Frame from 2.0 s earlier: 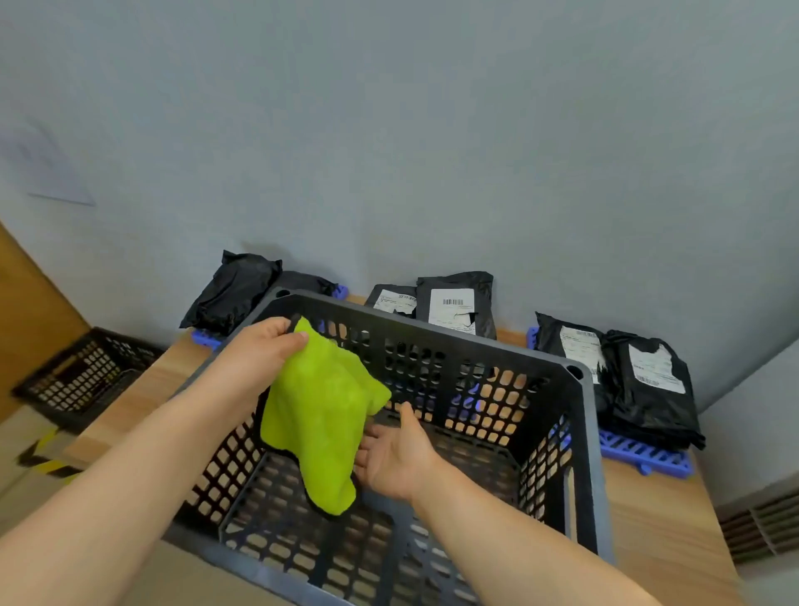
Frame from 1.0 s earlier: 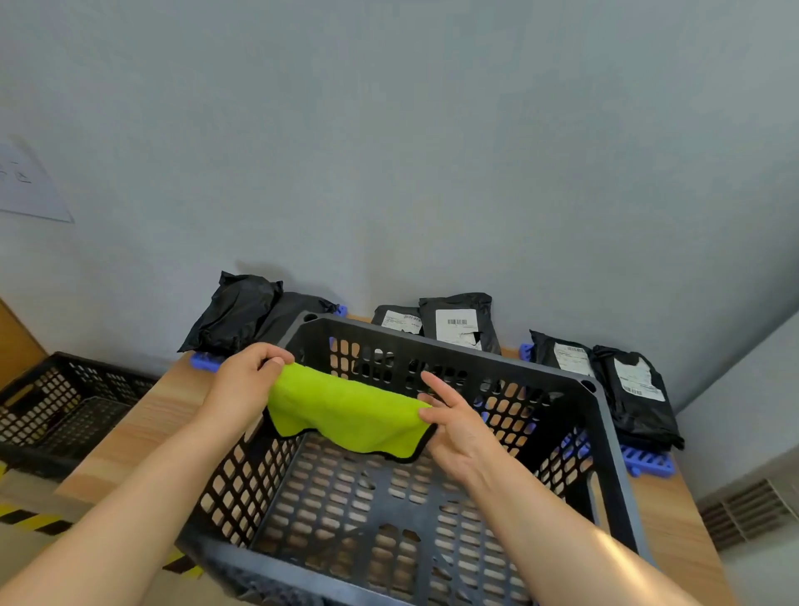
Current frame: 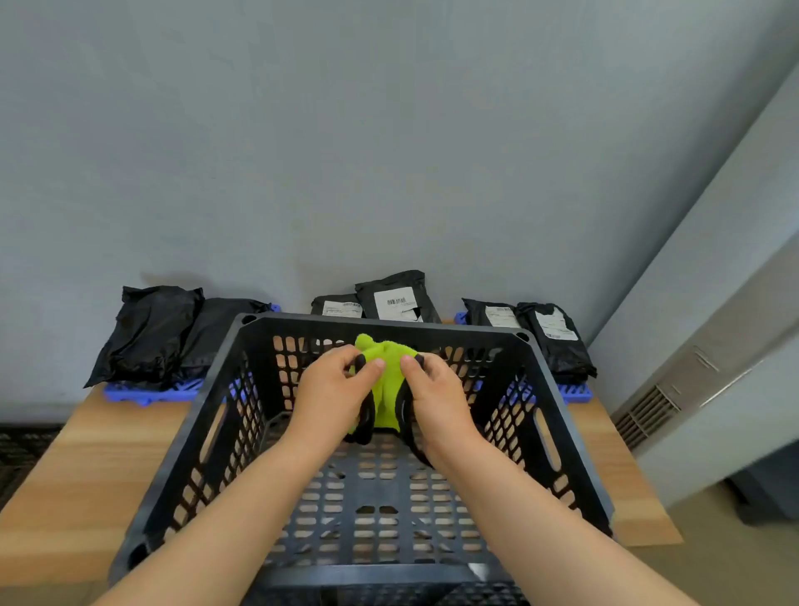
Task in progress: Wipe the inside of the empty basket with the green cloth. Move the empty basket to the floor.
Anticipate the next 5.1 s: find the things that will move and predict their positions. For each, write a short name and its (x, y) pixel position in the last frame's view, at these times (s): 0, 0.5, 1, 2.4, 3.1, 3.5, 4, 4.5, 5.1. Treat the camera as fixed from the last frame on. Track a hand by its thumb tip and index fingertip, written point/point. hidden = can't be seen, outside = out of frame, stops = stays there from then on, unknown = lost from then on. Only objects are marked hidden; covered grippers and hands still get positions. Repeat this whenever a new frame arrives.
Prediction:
green cloth with black trim: (385, 381) (500, 332) (564, 355) (543, 436) (543, 436) (543, 436) (543, 436) hidden hidden
large black plastic basket: (377, 465) (377, 465) (377, 465) (379, 458) (386, 461) (353, 481) (322, 490) (212, 566) outside
left hand: (381, 357)/(377, 376) (440, 325)/(467, 330) (501, 354)/(521, 359) (448, 398)/(460, 388) (333, 549)/(305, 517) outside/(198, 566) outside outside unknown
right hand: (399, 356)/(391, 363) (502, 350)/(502, 319) (565, 368)/(567, 355) (509, 314)/(491, 314) (441, 327)/(398, 316) (406, 340)/(366, 328) (332, 358)/(326, 363) (223, 391)/(215, 433) outside

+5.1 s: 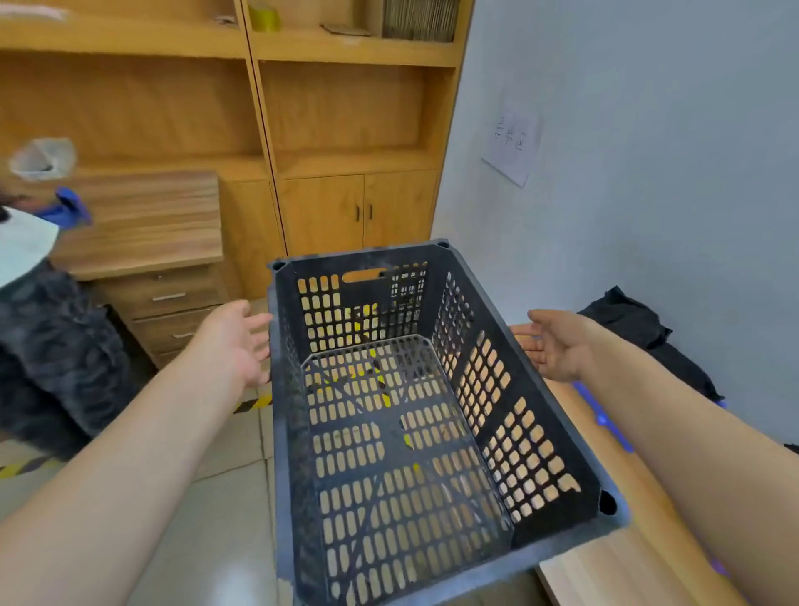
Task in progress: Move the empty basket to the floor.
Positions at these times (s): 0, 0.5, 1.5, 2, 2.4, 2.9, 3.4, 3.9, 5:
large black plastic basket: (412, 419) (392, 295) (351, 205) (402, 209) (417, 221) (423, 239) stops
left hand: (249, 304)/(285, 315) (241, 211)/(274, 223) (276, 141)/(298, 156) (346, 158)/(358, 177) (369, 186)/(375, 203) (375, 215)/(386, 228) (384, 221)/(394, 228) (385, 225)/(393, 233) (389, 236)/(396, 235)
right hand: (524, 315)/(503, 335) (465, 213)/(454, 228) (422, 169)/(404, 182) (459, 187)/(446, 199) (465, 205)/(458, 214) (464, 227)/(457, 234) (467, 229)/(462, 237) (468, 230)/(463, 239) (423, 263)/(427, 268)

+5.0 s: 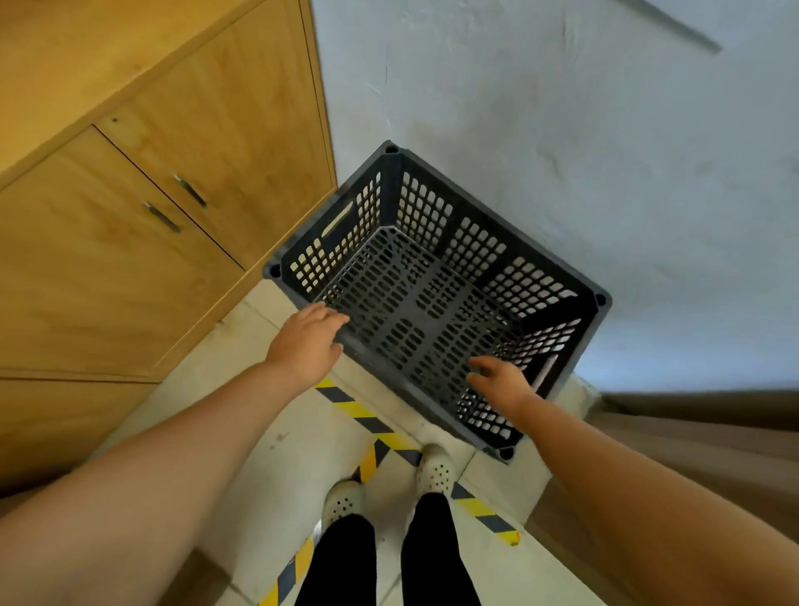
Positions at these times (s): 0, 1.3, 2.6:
left hand: (340, 338)/(347, 308) (351, 339)/(354, 327) (362, 362)/(374, 343)
right hand: (468, 374)/(469, 359) (419, 408)/(432, 391) (431, 415)/(440, 397)

